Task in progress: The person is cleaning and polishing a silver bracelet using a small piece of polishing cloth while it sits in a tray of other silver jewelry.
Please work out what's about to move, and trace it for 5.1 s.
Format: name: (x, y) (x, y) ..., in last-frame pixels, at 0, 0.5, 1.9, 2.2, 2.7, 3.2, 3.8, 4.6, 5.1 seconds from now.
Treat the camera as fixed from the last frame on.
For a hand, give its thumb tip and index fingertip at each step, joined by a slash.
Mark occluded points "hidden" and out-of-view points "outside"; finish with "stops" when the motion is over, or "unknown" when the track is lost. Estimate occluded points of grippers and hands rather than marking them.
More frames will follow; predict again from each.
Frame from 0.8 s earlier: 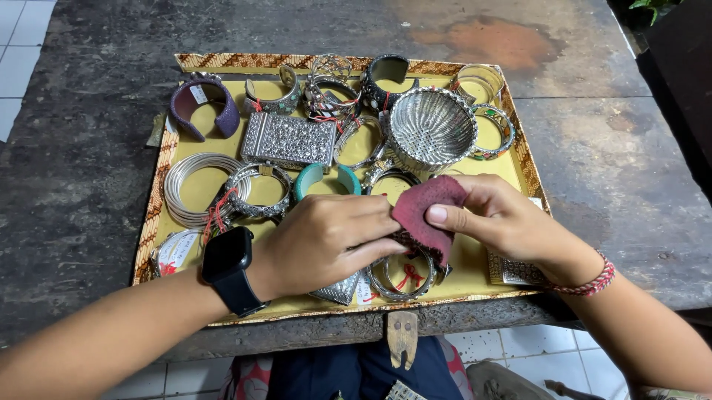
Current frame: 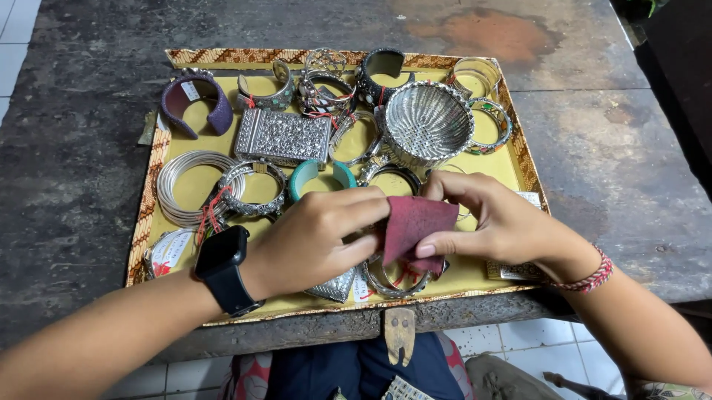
maroon polishing cloth: (417, 227) (410, 233) (420, 215) (440, 191) (428, 204) (421, 208) (428, 208) (427, 217) (435, 212)
wide textured silver bracelet: hidden hidden (383, 228) (394, 220) (388, 223) (389, 223) (394, 222) (391, 224) (403, 234)
left hand: (376, 231)/(404, 214) (373, 236)/(379, 233) (398, 245)/(402, 213) (401, 232)/(397, 204) (395, 235)/(391, 214) (391, 235)/(384, 211) (396, 224)/(383, 206) (398, 238)/(388, 216) (404, 248)/(398, 228)
right hand: (421, 252)/(439, 230) (403, 264)/(452, 233) (417, 233)/(409, 219) (434, 205)/(413, 207) (419, 215)/(405, 214) (413, 219)/(403, 217) (424, 207)/(401, 210) (422, 224)/(408, 221) (429, 217)/(411, 224)

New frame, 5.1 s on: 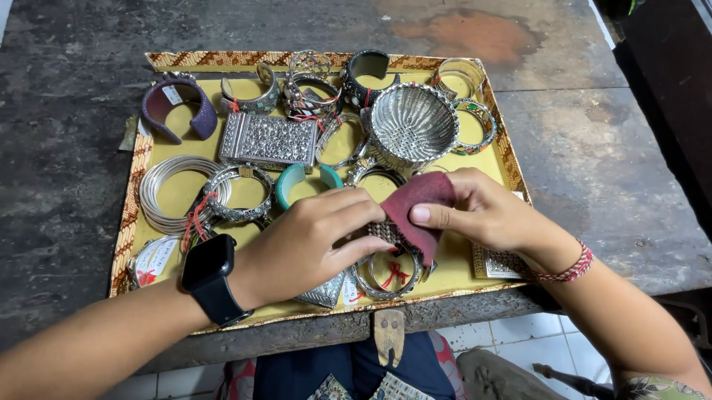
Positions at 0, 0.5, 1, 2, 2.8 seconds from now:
maroon polishing cloth: (421, 211) (411, 215) (424, 205) (427, 195) (453, 159)
wide textured silver bracelet: (389, 234) (378, 213) (382, 200) (383, 214) (375, 196)
left hand: (390, 248)/(383, 229) (378, 228)/(371, 209) (367, 200)/(368, 209) (384, 235)/(381, 211) (356, 190)/(366, 165)
right hand: (414, 217)/(397, 223) (403, 228)/(395, 198) (423, 204)/(383, 162) (413, 207)/(406, 207) (457, 146)/(435, 143)

